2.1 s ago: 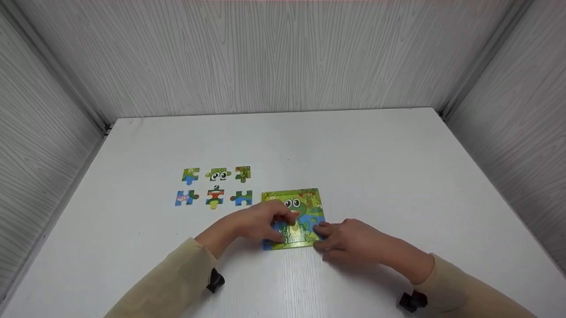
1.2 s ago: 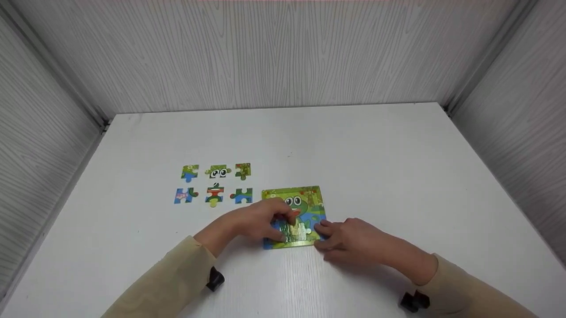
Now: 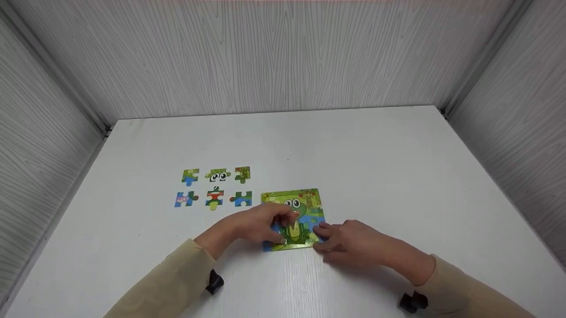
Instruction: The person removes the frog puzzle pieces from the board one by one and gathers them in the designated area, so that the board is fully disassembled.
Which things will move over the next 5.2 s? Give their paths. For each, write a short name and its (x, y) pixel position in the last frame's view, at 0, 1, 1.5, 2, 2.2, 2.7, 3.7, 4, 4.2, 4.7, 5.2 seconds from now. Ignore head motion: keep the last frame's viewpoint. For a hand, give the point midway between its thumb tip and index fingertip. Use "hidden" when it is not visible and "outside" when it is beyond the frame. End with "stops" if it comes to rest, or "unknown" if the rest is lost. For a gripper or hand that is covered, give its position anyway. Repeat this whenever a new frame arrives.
green frog belly puzzle piece: (295, 232) (295, 231) (290, 217) (269, 203) (255, 201) (227, 202) (210, 224) stops
left hand: (286, 229) (286, 224) (281, 210) (258, 198) (246, 195) (216, 198) (200, 217) stops

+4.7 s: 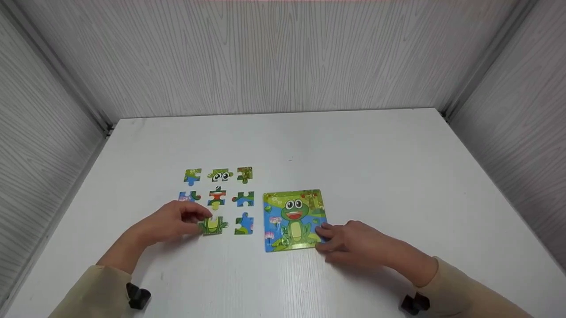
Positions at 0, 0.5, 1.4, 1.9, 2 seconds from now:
left hand: (204, 219) (203, 220) (203, 217) (239, 206) (255, 209)

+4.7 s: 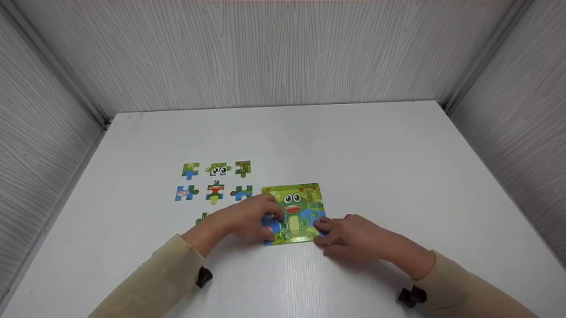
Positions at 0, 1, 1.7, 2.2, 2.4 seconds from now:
blue and green corner puzzle piece: (275, 227) (275, 227) (274, 227) (270, 214) (261, 209)
left hand: (276, 226) (276, 225) (275, 225) (272, 210) (264, 205)

